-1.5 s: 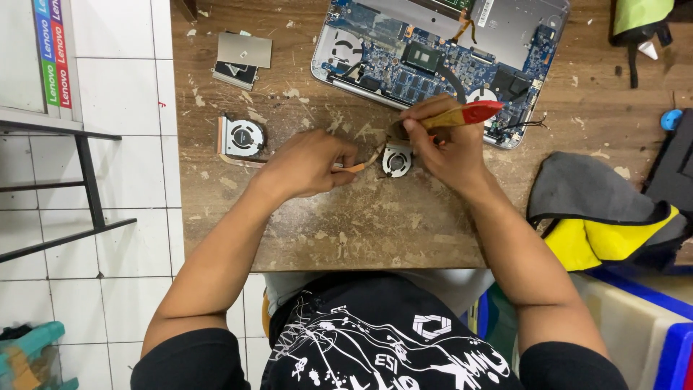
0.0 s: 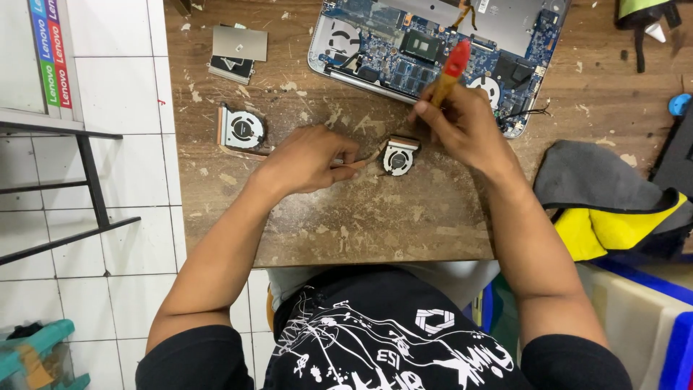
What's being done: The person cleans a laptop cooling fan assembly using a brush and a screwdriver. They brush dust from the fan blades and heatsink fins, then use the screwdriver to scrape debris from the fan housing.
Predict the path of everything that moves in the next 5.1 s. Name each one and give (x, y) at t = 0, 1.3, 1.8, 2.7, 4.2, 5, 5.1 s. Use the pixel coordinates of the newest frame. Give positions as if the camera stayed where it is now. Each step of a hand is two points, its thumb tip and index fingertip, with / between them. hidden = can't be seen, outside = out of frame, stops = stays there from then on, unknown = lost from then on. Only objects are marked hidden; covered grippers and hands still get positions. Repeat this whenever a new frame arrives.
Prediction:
wooden brush with red tip: (440, 93) (437, 92) (476, 70) (453, 84) (438, 92) (447, 88) (444, 87)
right hand: (420, 111)/(421, 112) (415, 104)/(414, 104) (453, 82)/(449, 93) (432, 95)/(431, 105) (419, 100)/(422, 106) (425, 95)/(415, 98) (422, 100)/(414, 102)

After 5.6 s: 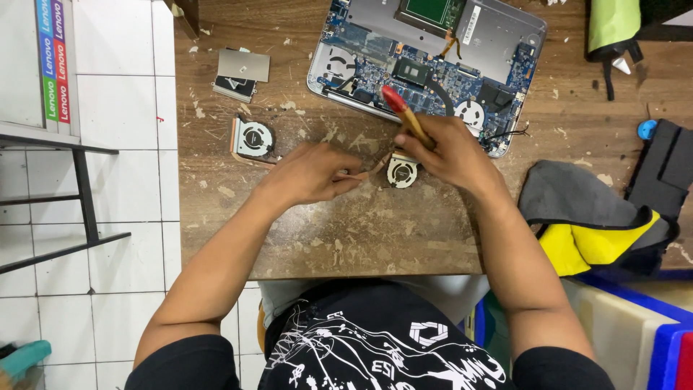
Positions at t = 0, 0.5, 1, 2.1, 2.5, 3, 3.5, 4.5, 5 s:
dual-fan laptop heatsink assembly: (326, 172) (328, 174) (334, 155) (318, 144) (320, 145) (320, 145) (321, 145) (322, 145) (315, 143)
wooden brush with red tip: (415, 127) (412, 143) (422, 144) (406, 143) (399, 153) (399, 172) (386, 175) (400, 157) (395, 152)
left hand: (354, 186)/(348, 184) (360, 185)/(348, 182) (363, 172)/(351, 160) (295, 100)/(338, 134) (304, 99)/(339, 132) (308, 102)/(333, 128) (308, 105)/(335, 130) (308, 105)/(334, 132) (298, 109)/(325, 126)
right hand: (401, 142)/(406, 149) (392, 159)/(398, 162) (399, 165)/(400, 166) (388, 150)/(382, 154) (378, 167)/(386, 171) (363, 175)/(369, 170) (359, 182)/(371, 182) (372, 169)/(383, 176) (373, 159)/(387, 167)

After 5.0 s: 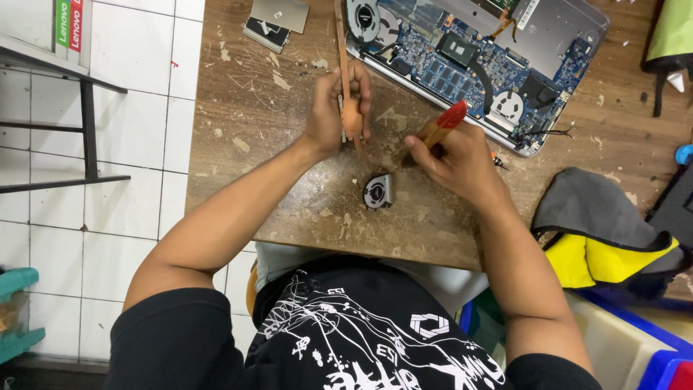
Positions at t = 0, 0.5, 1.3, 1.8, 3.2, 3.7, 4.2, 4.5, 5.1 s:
dual-fan laptop heatsink assembly: (351, 113) (354, 114) (362, 113) (362, 114) (368, 116) (377, 133) (385, 133) stops
wooden brush with red tip: (431, 136) (436, 132) (426, 147) (430, 151) (435, 157) (437, 157) (423, 157) (430, 154) (438, 150)
left hand: (340, 72)/(363, 97) (345, 81)/(360, 99) (365, 74)/(378, 77) (370, 74)/(375, 83) (371, 76)/(383, 95) (386, 100)/(398, 120) stops
right hand: (408, 140)/(419, 151) (411, 137)/(422, 149) (392, 161)/(396, 161) (395, 148)/(407, 149) (395, 153)/(402, 145) (406, 143)/(402, 135) (394, 162)/(398, 156) (403, 153)/(402, 143) (406, 150)/(402, 138)

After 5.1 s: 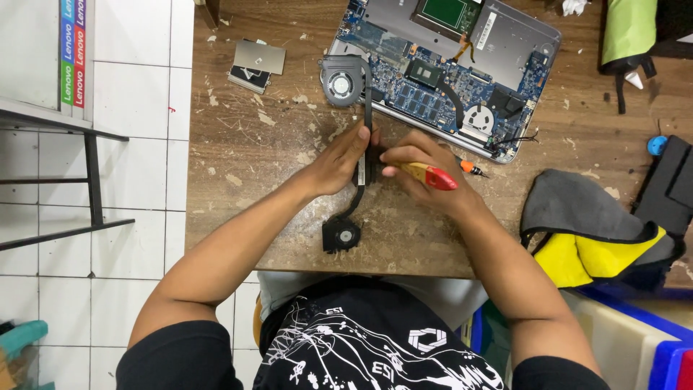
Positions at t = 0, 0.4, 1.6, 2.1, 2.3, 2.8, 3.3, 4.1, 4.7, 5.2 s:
dual-fan laptop heatsink assembly: (365, 160) (364, 160) (365, 160) (364, 160) (363, 161) (365, 161) (365, 160) (335, 170) (319, 192) (332, 162)
wooden brush with red tip: (415, 170) (413, 171) (417, 177) (401, 185) (402, 181) (401, 178) (408, 171) (427, 140) (480, 128) (538, 144)
left hand: (361, 128)/(378, 151) (361, 129)/(377, 152) (364, 134)/(385, 155) (355, 128)/(380, 150) (356, 131)/(378, 151) (356, 130)/(380, 154) (358, 132)/(390, 155) (367, 163)/(353, 173) (357, 187)/(344, 176) (369, 178)/(366, 160)
right hand: (385, 174)/(381, 163) (386, 173)/(381, 163) (385, 179)/(383, 171) (370, 188)/(367, 182) (371, 182)/(368, 171) (376, 186)/(374, 181) (384, 175)/(379, 168) (420, 158)/(441, 167) (462, 144)/(495, 162) (513, 143)/(516, 162)

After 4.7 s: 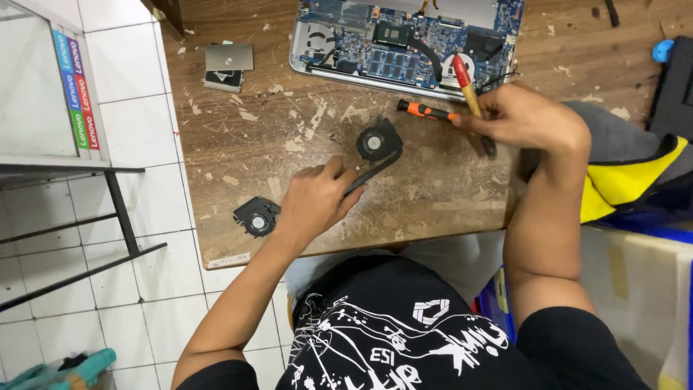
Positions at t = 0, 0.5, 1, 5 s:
dual-fan laptop heatsink assembly: (328, 199) (334, 170) (335, 179) (304, 175)
wooden brush with red tip: (473, 105) (560, 99) (559, 101) (482, 110)
left hand: (364, 187)/(349, 179) (373, 176)/(366, 160) (369, 181)/(362, 167) (331, 176)/(325, 184)
right hand: (459, 124)/(496, 135) (511, 112)/(518, 130) (519, 112)/(539, 106) unknown

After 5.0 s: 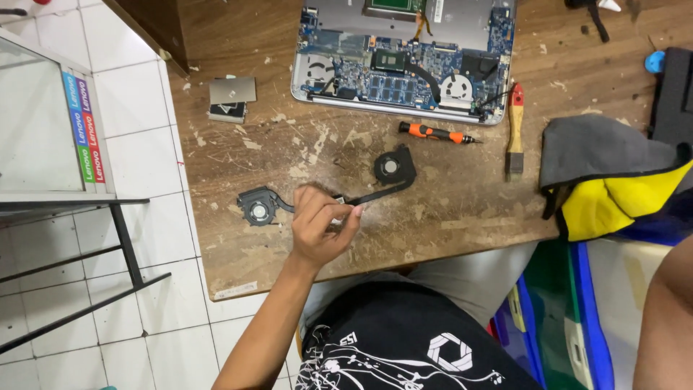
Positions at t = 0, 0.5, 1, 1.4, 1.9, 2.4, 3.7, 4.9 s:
orange and black screwdriver: (437, 133) (437, 133) (437, 133) (441, 149) (467, 153) (450, 169) (405, 130) (423, 132)
left hand: (359, 206)/(353, 213) (361, 207)/(355, 214) (365, 213)/(356, 223) (366, 206)/(357, 213) (371, 210)/(365, 207) (371, 209)/(363, 204) (375, 213)/(367, 197) (377, 208)/(365, 203)

